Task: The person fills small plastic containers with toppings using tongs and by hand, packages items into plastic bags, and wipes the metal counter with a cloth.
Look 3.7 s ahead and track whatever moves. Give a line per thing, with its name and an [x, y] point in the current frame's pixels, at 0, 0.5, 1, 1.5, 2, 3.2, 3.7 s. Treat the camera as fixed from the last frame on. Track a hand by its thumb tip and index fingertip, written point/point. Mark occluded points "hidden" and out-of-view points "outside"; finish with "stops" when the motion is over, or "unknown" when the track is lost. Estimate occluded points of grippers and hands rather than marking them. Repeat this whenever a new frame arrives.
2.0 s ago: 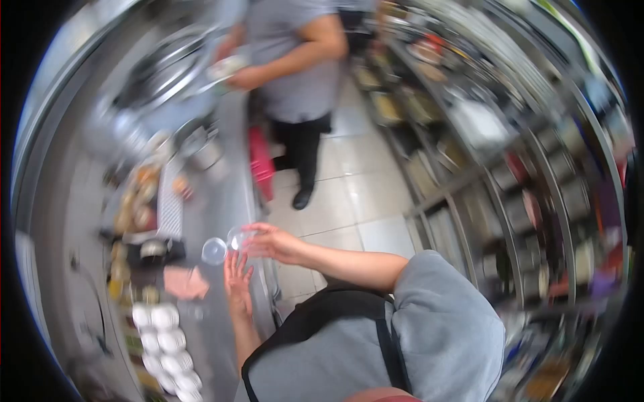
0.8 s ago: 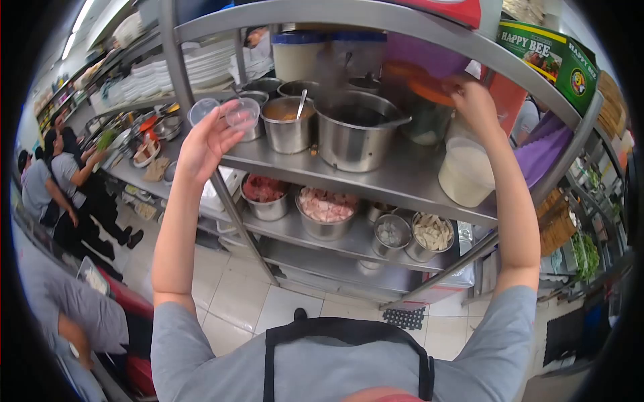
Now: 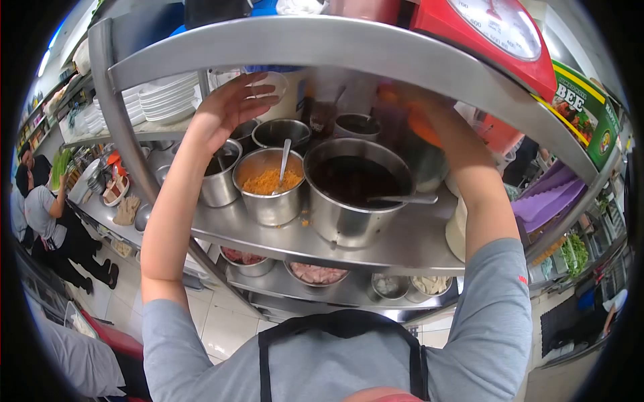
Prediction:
clear plastic cup with hinged lid: [266, 88] [287, 81] [290, 82] [285, 95] [279, 110] [293, 107] [297, 106]
round orange lid: [394, 93] [404, 92] [356, 121] [326, 130] stops
left hand: [242, 76]/[265, 73] [263, 67]/[285, 67] [265, 64]/[288, 66] [257, 79]/[279, 79] [255, 96]/[270, 95] [266, 93]/[279, 96] [268, 91]/[282, 95]
right hand: [391, 75]/[391, 68] [423, 88]/[425, 78] [388, 129]/[389, 115] [386, 90]/[380, 81] [399, 128]/[398, 131] [389, 99]/[384, 114] [392, 132]/[398, 134]

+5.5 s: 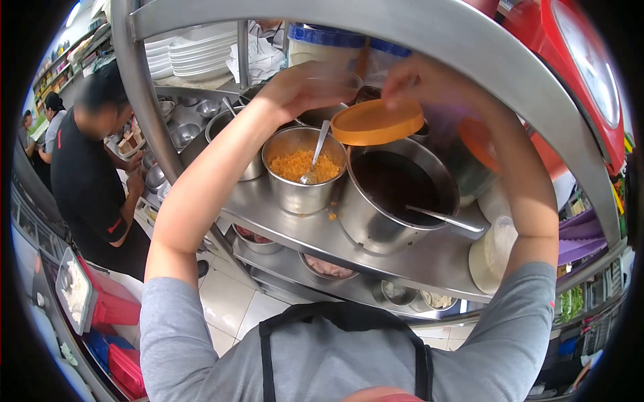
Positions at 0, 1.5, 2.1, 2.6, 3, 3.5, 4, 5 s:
clear plastic cup with hinged lid: [340, 86] [215, 233] [214, 323] outside hidden hidden hidden hidden
left hand: [325, 61]/[341, 69] [185, 209]/[214, 204] [192, 326]/[204, 312] outside unknown

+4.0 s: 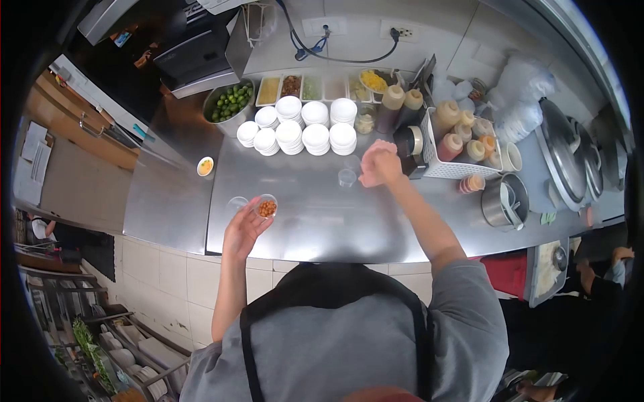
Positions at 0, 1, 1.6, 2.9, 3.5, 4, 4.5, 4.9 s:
clear plastic cup with hinged lid: [266, 207] [257, 179] [260, 189] [287, 199] [288, 199] [290, 200] [290, 199] [299, 194]
pink cloth: [375, 164] [374, 162] [374, 162] [376, 181] [376, 181] [377, 194] [408, 214] [428, 227]
white bowl of yellow and black toppings: [376, 79] [367, 83] [333, 178] [374, 152] stops
left hand: [246, 203]/[259, 196] [239, 176]/[254, 170] [242, 185]/[258, 179] [272, 194]/[286, 194] [274, 194]/[286, 194] [276, 195]/[288, 195] [276, 192]/[287, 194] [284, 187]/[295, 186]
right hand: [370, 162]/[374, 155] [360, 95]/[360, 93] [343, 198]/[342, 195] [380, 170]/[377, 174] [390, 176]/[384, 170] [370, 207]/[369, 195] [496, 260]/[500, 259] [436, 199]/[437, 197]

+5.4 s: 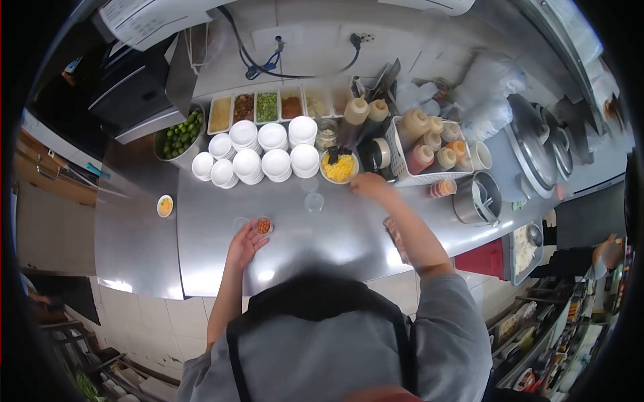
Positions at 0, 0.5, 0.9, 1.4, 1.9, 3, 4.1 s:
flat metal grater: [388, 77] [393, 75] [346, 80] stops
right hand: [356, 183]/[356, 179] [401, 74]/[400, 74] [381, 87]/[381, 89] [372, 83]/[372, 78] [379, 87]/[380, 85] [381, 66]/[381, 64] [386, 85]/[382, 77]

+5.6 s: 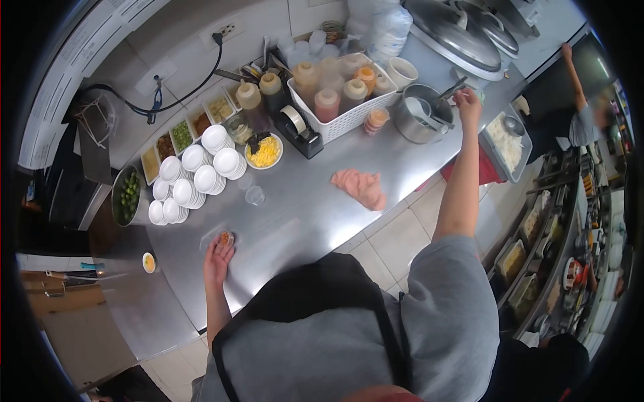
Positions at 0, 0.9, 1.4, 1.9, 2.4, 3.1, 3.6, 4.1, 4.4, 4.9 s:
clear plastic cup with hinged lid: [225, 239] [226, 240] [224, 239] [217, 243] [216, 247] [216, 231] [214, 232] [216, 228] [220, 227] [218, 235]
small metal tongs: [450, 90] [441, 123] [364, 134] [276, 154] [250, 146] [226, 199] [218, 231] [217, 229] [223, 230] [398, 108]
left hand: [211, 241]/[220, 233] [211, 242]/[220, 233] [210, 240]/[218, 234] [198, 247]/[207, 237] [197, 251]/[206, 241] [196, 236]/[205, 224] [197, 237]/[204, 223] [213, 234]/[207, 221] [217, 232]/[211, 219] [214, 240]/[208, 228]
right hand: [455, 89]/[457, 90] [443, 121]/[448, 123] [370, 121]/[364, 115] [289, 154]/[285, 142] [259, 142]/[259, 141] [244, 187]/[236, 186] [237, 217]/[224, 219] [235, 217]/[229, 218] [243, 216]/[231, 218] [400, 107]/[407, 97]

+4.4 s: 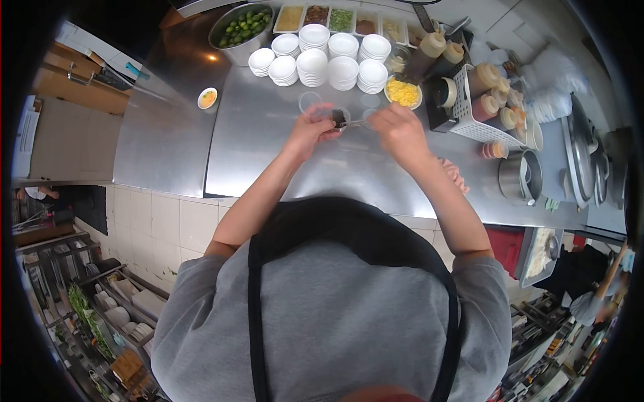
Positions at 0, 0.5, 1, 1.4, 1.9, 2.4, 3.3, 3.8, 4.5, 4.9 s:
clear plastic cup with hinged lid: [338, 118] [324, 123] [336, 123] [359, 134] [352, 134] [346, 134] [311, 129] [297, 122] stops
small metal tongs: [355, 123] [532, 161] [525, 154] hidden hidden hidden hidden hidden hidden hidden
left hand: [333, 119]/[334, 104] [321, 123]/[320, 109] [328, 119]/[330, 108] [348, 130]/[353, 114] [326, 115]/[341, 119] [344, 132]/[345, 122] [311, 125]/[308, 121] [275, 117]/[267, 110] stops
right hand: [386, 128]/[375, 119] [534, 163]/[541, 161] [521, 154]/[528, 152] [357, 153]/[376, 108] [348, 149]/[369, 105] [346, 142]/[360, 110] [379, 114]/[380, 105] [495, 28]/[493, 32] [479, 33]/[482, 25] [481, 33]/[481, 25]

